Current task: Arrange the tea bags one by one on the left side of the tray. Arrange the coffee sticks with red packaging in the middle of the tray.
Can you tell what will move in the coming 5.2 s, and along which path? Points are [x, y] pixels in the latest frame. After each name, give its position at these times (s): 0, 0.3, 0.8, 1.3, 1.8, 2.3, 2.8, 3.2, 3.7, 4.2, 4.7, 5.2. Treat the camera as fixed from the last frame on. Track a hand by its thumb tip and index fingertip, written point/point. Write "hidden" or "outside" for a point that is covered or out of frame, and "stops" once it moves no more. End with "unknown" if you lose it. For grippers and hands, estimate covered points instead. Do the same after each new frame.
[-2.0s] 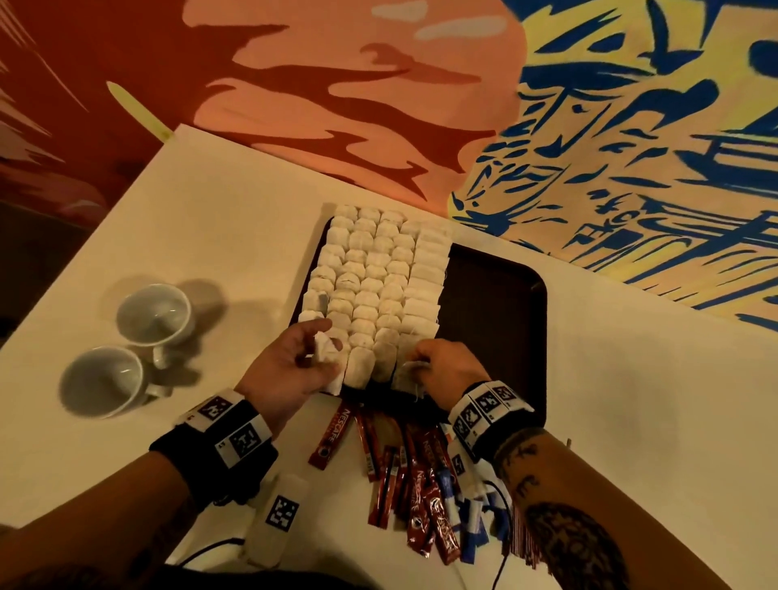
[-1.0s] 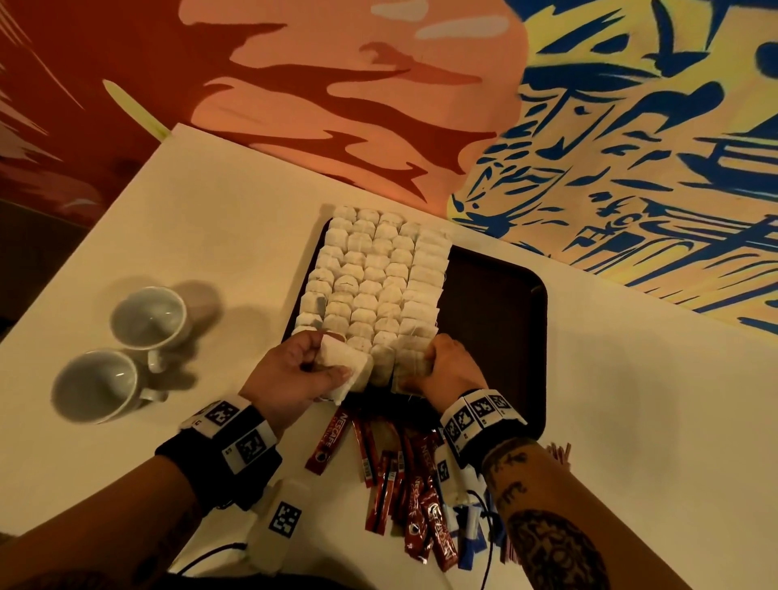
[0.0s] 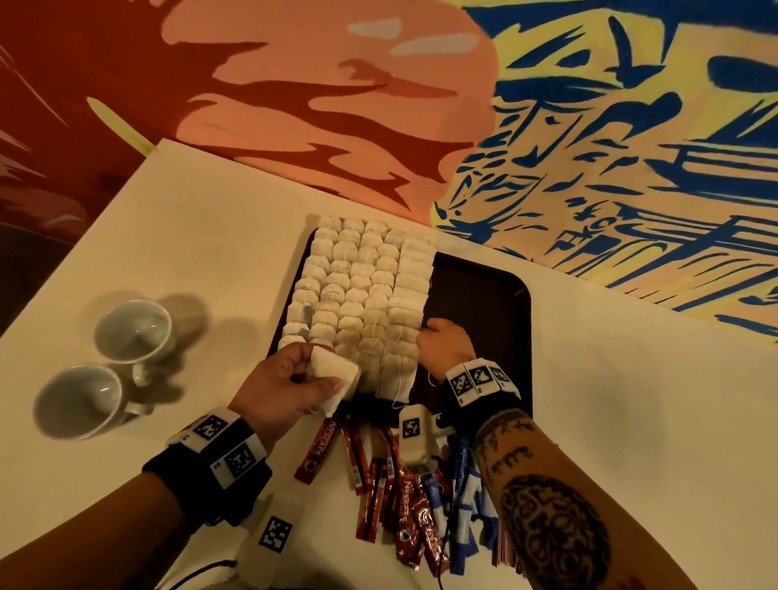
white tea bag: [333, 378] [337, 368] [341, 352] [352, 348] [416, 372] [438, 388] [394, 397] [395, 389] [403, 390] stops
red Nescafe coffee stick: [317, 450] [317, 450] [317, 450] [317, 450] [317, 450] [317, 450] [317, 450] [317, 450] [317, 450] [338, 432] [347, 446] [342, 444]
left hand: [337, 385]/[333, 357] [345, 374]/[338, 347] [345, 357]/[339, 335] [354, 347]/[352, 333] [414, 383]/[401, 355] [294, 368]/[291, 350] [283, 391]/[268, 356] [281, 389]/[265, 356] [281, 388]/[263, 366] [394, 514]/[333, 422] [352, 472]/[324, 432] [343, 458]/[324, 432]
right hand: [423, 336]/[422, 330] [439, 300]/[442, 295] [434, 266]/[436, 268] [440, 267]/[439, 261] [428, 361]/[423, 356] [440, 375]/[435, 371] [400, 391]/[397, 389] [395, 394]/[410, 369] [412, 389]/[431, 379] [452, 443]/[451, 438] [465, 442]/[454, 435] [468, 448]/[459, 435]

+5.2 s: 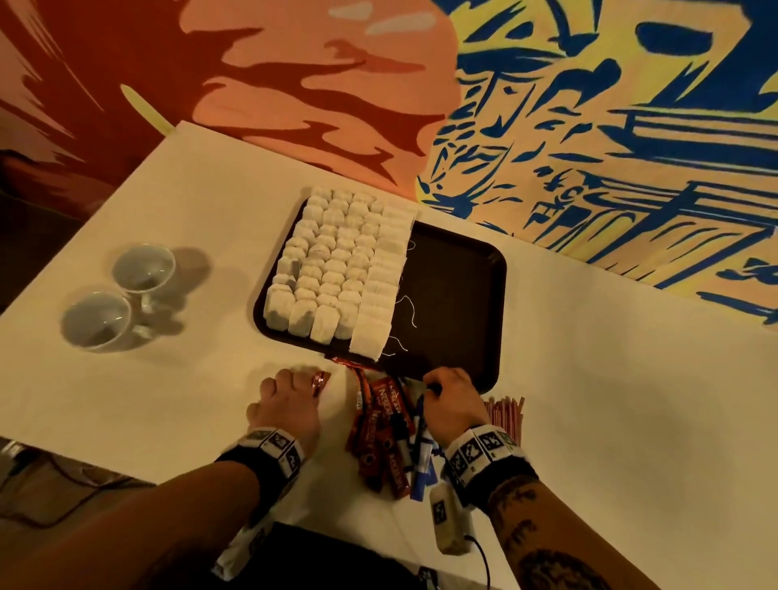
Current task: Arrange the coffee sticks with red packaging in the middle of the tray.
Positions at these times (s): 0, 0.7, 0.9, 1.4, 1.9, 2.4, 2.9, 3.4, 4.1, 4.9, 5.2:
red Nescafe coffee stick: hidden [392, 316] [402, 298] [399, 275] [419, 255] [419, 251] [413, 249] stops
red Nescafe coffee stick: hidden [373, 319] [385, 307] [385, 289] [396, 257] [371, 275] [364, 274] [369, 283] [399, 268] [412, 271] [433, 264]
red Nescafe coffee stick: [320, 382] [367, 324] [374, 306] [381, 282] [387, 261] [361, 282] [355, 281] [360, 266] [363, 262] [385, 276] [369, 268]
left hand: [318, 390]/[304, 369] [383, 327]/[383, 330] [398, 319]/[397, 307] [380, 259]/[389, 296] [414, 261]/[411, 267] [383, 270]/[383, 283] [375, 270]/[374, 280] [370, 268]/[381, 267] [390, 249]/[396, 278] [416, 284]/[412, 272] [396, 268]/[397, 264]
right hand: [431, 386]/[425, 378] [404, 319]/[400, 317] [409, 286]/[402, 296] [408, 287]/[409, 269] [413, 277]/[416, 269] [417, 257]/[424, 263] [406, 253]/[418, 260] [413, 248]/[415, 254] [408, 288]/[404, 277] [414, 271]/[413, 276] [434, 251]/[431, 263]

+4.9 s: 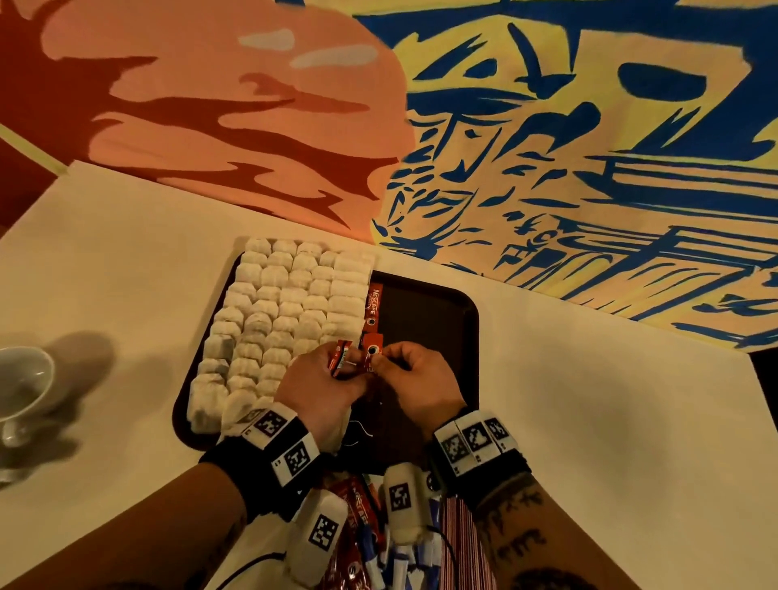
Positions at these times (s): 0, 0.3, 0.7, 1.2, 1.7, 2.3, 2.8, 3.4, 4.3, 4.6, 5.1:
red Nescafe coffee stick: [371, 354] [397, 326] [388, 311] stops
red Nescafe coffee stick: [339, 358] [319, 344] [305, 341] [309, 346] [341, 356] [368, 376] [363, 380] [365, 354] [363, 362] stops
left hand: [376, 372]/[371, 357] [351, 348]/[352, 345] [331, 347]/[334, 338] [333, 355]/[337, 343] [354, 387]/[354, 353] [363, 378]/[361, 365] [378, 418]/[367, 401] [324, 384]/[332, 376] [315, 486]/[303, 491] [364, 560]/[335, 522] [285, 534]/[276, 500]
right hand: [373, 353]/[373, 359] [397, 310]/[395, 325] [394, 295]/[398, 299] [389, 291]/[397, 294] [343, 355]/[340, 357] [400, 400]/[384, 388] [369, 385]/[369, 383] [363, 347]/[373, 349] [397, 407]/[404, 406] [401, 451]/[409, 446] [416, 446]/[415, 442]

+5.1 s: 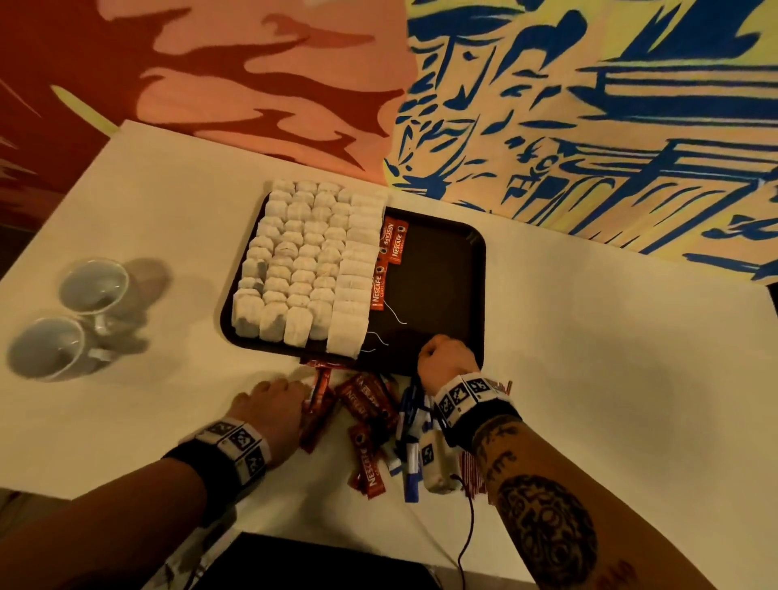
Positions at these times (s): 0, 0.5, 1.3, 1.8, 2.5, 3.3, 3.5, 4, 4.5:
red Nescafe coffee stick: hidden [343, 354] [339, 266] [338, 251] [388, 247] [392, 275] stops
red Nescafe coffee stick: hidden [328, 348] [315, 268] [317, 237] [360, 263] [310, 290] [310, 290] [329, 284] [355, 294]
red Nescafe coffee stick: hidden hidden [334, 258] [332, 233] hidden hidden hidden hidden hidden
left hand: [316, 410]/[308, 389] [334, 370]/[339, 378] [353, 279]/[346, 286] [350, 232]/[351, 268] [394, 291]/[393, 281] [333, 283]/[329, 303] [333, 283]/[333, 295] [345, 277]/[344, 294] [372, 284]/[381, 294]
right hand: [427, 350]/[426, 351] [429, 346]/[420, 344] [386, 261]/[381, 257] [356, 268]/[350, 258] [406, 247]/[401, 254] [392, 271]/[402, 272] [396, 268]/[404, 268] [400, 263]/[409, 267] [373, 267]/[368, 274]

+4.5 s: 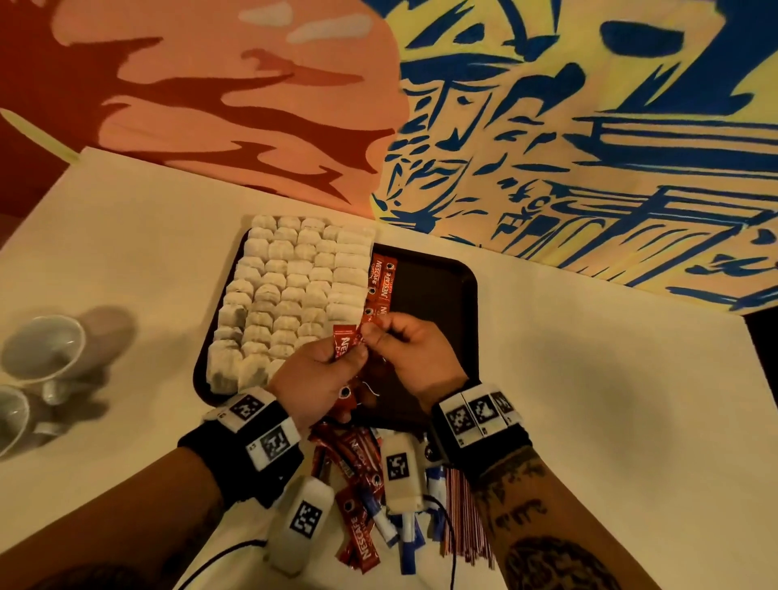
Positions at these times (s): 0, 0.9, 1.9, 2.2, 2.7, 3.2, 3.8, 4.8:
red Nescafe coffee stick: [346, 359] [376, 363] [364, 378] stops
red Nescafe coffee stick: hidden [343, 379] [314, 353] [337, 363] [362, 375] [392, 378] [378, 382] [378, 392]
left hand: [364, 343]/[374, 354] [368, 393]/[358, 396] [319, 353]/[321, 371] [341, 362]/[355, 367] [365, 391]/[368, 397] [313, 416]/[313, 427] [318, 455]/[302, 456] [313, 497]/[309, 441]
right hand: [365, 326]/[360, 334] [370, 367]/[374, 373] [357, 368]/[376, 365] [366, 338]/[362, 340] [370, 351]/[368, 363] [396, 356]/[407, 356] [374, 361]/[387, 360] [410, 407]/[411, 406]

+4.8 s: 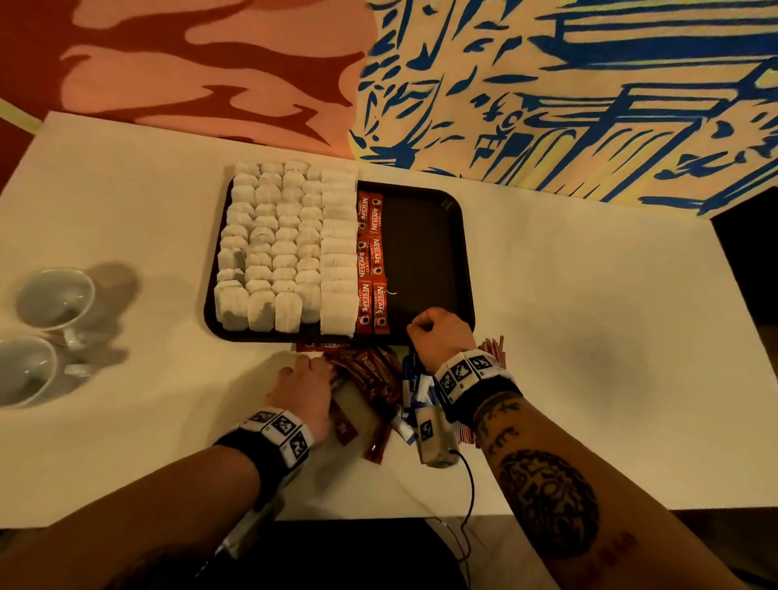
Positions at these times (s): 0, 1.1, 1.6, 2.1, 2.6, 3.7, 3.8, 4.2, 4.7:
red Nescafe coffee stick: hidden [363, 268] [374, 246] [361, 249] [361, 237] [372, 198] [371, 199] [373, 201] [376, 196]
red Nescafe coffee stick: hidden [328, 278] [312, 243] [323, 229] [338, 229] [293, 242] [294, 243] [302, 225] [359, 235]
left hand: [333, 410]/[323, 366] [353, 276]/[329, 249] [331, 248]/[348, 252] [342, 229]/[354, 235] [367, 235]/[362, 233] [310, 229]/[320, 246] [310, 230]/[319, 246] [310, 232]/[320, 243] [360, 247]/[369, 256]
right hand: [411, 321]/[413, 322] [368, 283]/[363, 295] [376, 257]/[374, 272] [363, 270]/[365, 237] [369, 252]/[367, 254] [360, 202]/[370, 207] [360, 201]/[371, 206] [374, 181]/[376, 193] [363, 209]/[363, 217]

